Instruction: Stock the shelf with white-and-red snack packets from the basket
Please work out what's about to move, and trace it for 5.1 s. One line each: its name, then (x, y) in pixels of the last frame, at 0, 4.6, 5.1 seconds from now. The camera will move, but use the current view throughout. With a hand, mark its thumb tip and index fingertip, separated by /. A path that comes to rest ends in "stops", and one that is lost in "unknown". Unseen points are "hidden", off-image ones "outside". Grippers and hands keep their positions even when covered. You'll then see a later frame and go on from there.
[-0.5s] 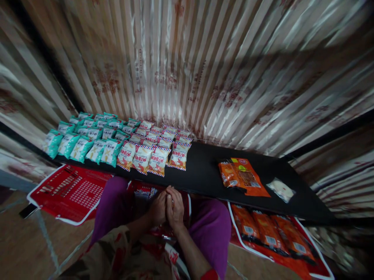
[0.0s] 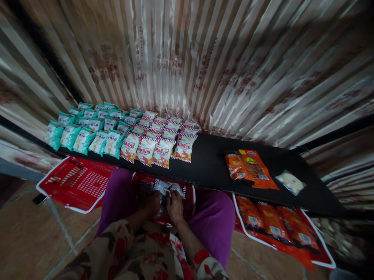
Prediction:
left hand: (158, 203)/(163, 196) (159, 193)/(159, 192) unknown
right hand: (170, 199)/(168, 192) (174, 196)/(175, 197) (175, 198)/(176, 199)

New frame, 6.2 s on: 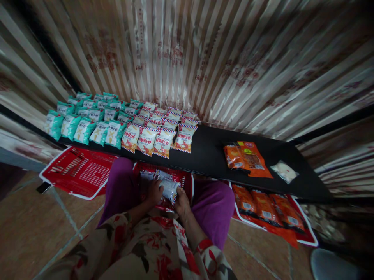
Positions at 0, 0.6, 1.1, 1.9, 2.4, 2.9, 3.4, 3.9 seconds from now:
left hand: (161, 187)/(162, 182) (161, 187)/(161, 181) (161, 186)/(162, 182) (164, 184)/(164, 191) unknown

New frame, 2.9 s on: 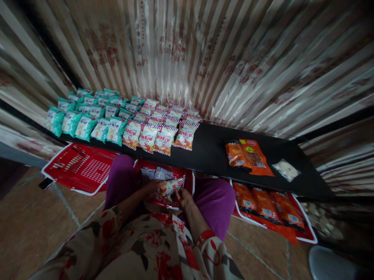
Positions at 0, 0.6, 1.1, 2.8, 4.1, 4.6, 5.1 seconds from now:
white-and-red snack packet: (169, 188) (169, 190) (168, 191) (176, 181) (179, 170) (181, 170) (185, 167)
left hand: (167, 181)/(166, 188) (167, 187)/(164, 191) (166, 185)/(163, 190) (170, 184)/(172, 182) (177, 172)/(176, 172) (179, 172)/(178, 171) (180, 174)/(178, 169)
right hand: (178, 187)/(181, 186) (178, 187)/(181, 187) (179, 185)/(179, 188) (181, 180)/(180, 179) (182, 178)/(180, 174) (184, 176)/(182, 173) (187, 174)/(186, 171)

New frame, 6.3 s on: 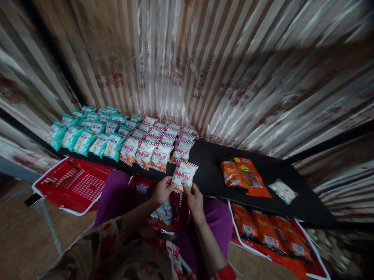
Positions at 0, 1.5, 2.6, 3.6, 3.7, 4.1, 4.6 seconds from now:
white-and-red snack packet: (183, 176) (181, 162) stops
left hand: (176, 185)/(175, 181) (167, 182)/(171, 175) (165, 182)/(169, 176) stops
right hand: (185, 184)/(185, 180) (183, 168)/(183, 167) (182, 166)/(186, 163) (181, 166)/(187, 161) (181, 165)/(187, 161) (181, 168)/(187, 163) (181, 169)/(187, 163)

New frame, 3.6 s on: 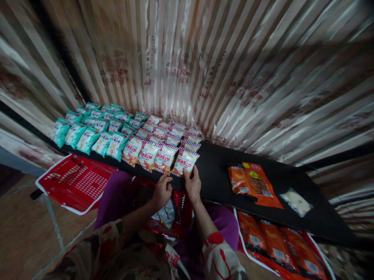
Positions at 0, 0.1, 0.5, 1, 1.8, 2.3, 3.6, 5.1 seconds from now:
left hand: (168, 185)/(173, 180) (168, 185)/(173, 180) (167, 186)/(173, 181) (167, 186)/(173, 181) (167, 186)/(173, 182) (172, 187)/(179, 183) (184, 183)/(191, 173) (185, 180)/(191, 172)
right hand: (186, 169)/(192, 165) (186, 169)/(192, 164) (186, 172)/(192, 167) (186, 173)/(192, 167) (186, 173)/(192, 166) (189, 173)/(193, 167) (203, 163)/(198, 158) (207, 147)/(200, 145)

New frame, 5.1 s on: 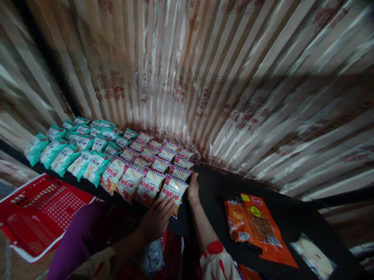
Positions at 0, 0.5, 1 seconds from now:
right hand: (197, 174)/(191, 169) (197, 181)/(192, 175) (194, 218)/(192, 209)

